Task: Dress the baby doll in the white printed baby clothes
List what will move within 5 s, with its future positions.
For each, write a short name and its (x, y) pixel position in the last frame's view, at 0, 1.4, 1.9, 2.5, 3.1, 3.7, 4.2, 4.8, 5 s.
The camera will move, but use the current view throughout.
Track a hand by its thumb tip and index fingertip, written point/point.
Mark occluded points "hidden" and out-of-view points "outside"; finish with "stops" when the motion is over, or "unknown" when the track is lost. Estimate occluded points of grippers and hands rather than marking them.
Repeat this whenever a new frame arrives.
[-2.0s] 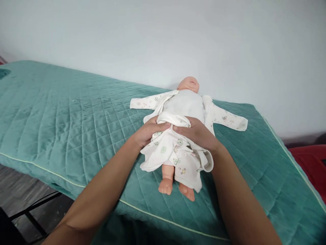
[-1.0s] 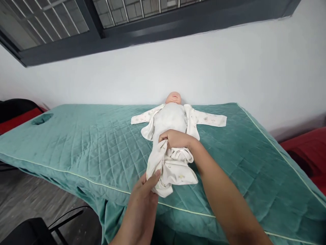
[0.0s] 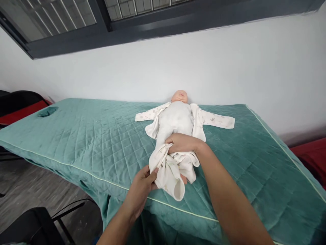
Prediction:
white printed baby pants: (172, 167) (170, 150) stops
left hand: (161, 166)/(163, 164) (156, 131)/(157, 128) (157, 130)/(158, 127) (157, 130)/(157, 128) (157, 131)/(156, 129) (155, 125)/(152, 124) (141, 119)/(142, 119) (138, 125)/(137, 118) (139, 125)/(138, 119)
right hand: (169, 152)/(170, 152) (171, 137)/(164, 132) (171, 137)/(166, 134) (167, 129)/(167, 130) (169, 126)/(166, 129) (165, 132)/(163, 135) (164, 131)/(163, 136) (197, 122)/(202, 119) (196, 125)/(201, 123)

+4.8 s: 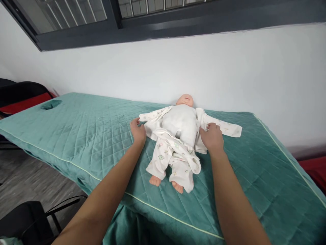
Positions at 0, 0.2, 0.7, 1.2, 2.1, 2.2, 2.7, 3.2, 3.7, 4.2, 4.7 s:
left hand: (141, 126)/(140, 118) (142, 125)/(142, 119) (151, 124)/(153, 123) (157, 131)/(159, 129) (158, 130)/(158, 128) (157, 130)/(158, 128) (156, 126)/(156, 129) (159, 132)/(153, 139) (162, 137)/(162, 136) (162, 141)/(163, 139) (164, 128)/(162, 130)
right hand: (202, 128)/(207, 125) (201, 130)/(206, 129) (209, 127)/(209, 128) (200, 130)/(200, 132) (195, 144)/(197, 152) (195, 144)/(197, 152) (196, 135)/(197, 143) (169, 145)/(171, 143) (169, 148)/(172, 144) (174, 140)/(176, 140) (175, 134)/(176, 137)

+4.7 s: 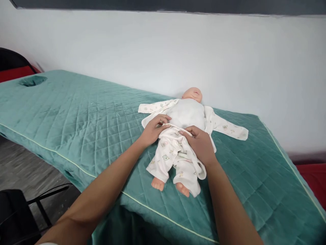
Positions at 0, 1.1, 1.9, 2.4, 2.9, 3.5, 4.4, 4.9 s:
white printed baby pants: (176, 154) (179, 152) (178, 148) (180, 150) (181, 151) stops
left hand: (170, 125)/(166, 126) (169, 118)/(172, 115) (167, 112)/(163, 115) (169, 120)/(168, 122) (168, 121)/(168, 124) (165, 129)/(169, 124) (164, 128)/(166, 122) (166, 125)/(168, 122)
right hand: (181, 132)/(182, 135) (196, 128)/(196, 128) (200, 127)/(203, 128) (202, 127)/(207, 126) (201, 131)/(205, 131) (199, 137)/(201, 132) (197, 135)/(201, 130) (197, 135)/(201, 130)

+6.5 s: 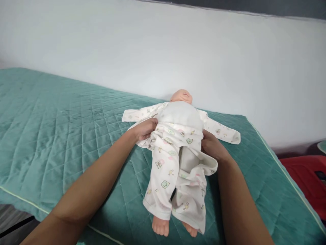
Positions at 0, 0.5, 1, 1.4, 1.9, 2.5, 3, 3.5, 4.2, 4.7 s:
white printed baby pants: (178, 167) (176, 167) (174, 167) (174, 169) (174, 171) (174, 164) (175, 164) (174, 165) (174, 165) (173, 163)
left hand: (162, 132)/(163, 128) (165, 125)/(164, 128) (156, 129)/(156, 123) (165, 127)/(164, 125) (167, 131)/(161, 131) (167, 113)/(163, 115) (161, 110)/(162, 107) (164, 115)/(166, 116) (164, 123)/(163, 121) (160, 115)/(154, 115)
right hand: (192, 142)/(187, 133) (191, 139)/(188, 134) (197, 136)/(196, 135) (193, 130)/(197, 129) (185, 139)/(193, 138) (186, 119)/(193, 124) (190, 116)/(193, 119) (194, 122)/(195, 120) (192, 124)/(197, 131) (196, 121)/(199, 127)

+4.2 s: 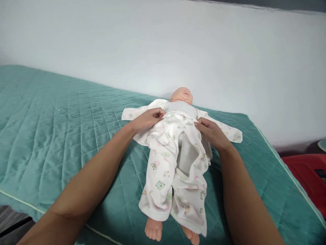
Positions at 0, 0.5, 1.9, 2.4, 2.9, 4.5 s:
left hand: (165, 121)/(164, 119) (161, 113)/(155, 113) (157, 126)/(160, 126) (158, 122)/(160, 122) unknown
right hand: (194, 122)/(199, 129) (198, 119)/(201, 125) (199, 131)/(197, 131) (197, 129)/(196, 132) (193, 132)/(189, 127) (191, 132)/(188, 127)

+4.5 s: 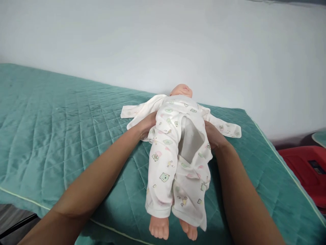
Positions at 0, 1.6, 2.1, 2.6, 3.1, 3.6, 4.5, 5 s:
white printed baby pants: (178, 157) (178, 160) (172, 162) (171, 162) (172, 163) (173, 162) (174, 156) (174, 160)
white printed baby shirt: (207, 116) (208, 117) (208, 118) (209, 117) (209, 117) (211, 116) (210, 114) (220, 125)
left hand: (167, 115)/(170, 116) (165, 126)/(169, 123) unknown
right hand: (191, 126)/(187, 122) (188, 126)/(187, 123) (187, 130)/(183, 120) (187, 130)/(184, 123) (186, 126)/(184, 121) (188, 122)/(185, 121) (195, 120)/(192, 120) (190, 114)/(192, 113)

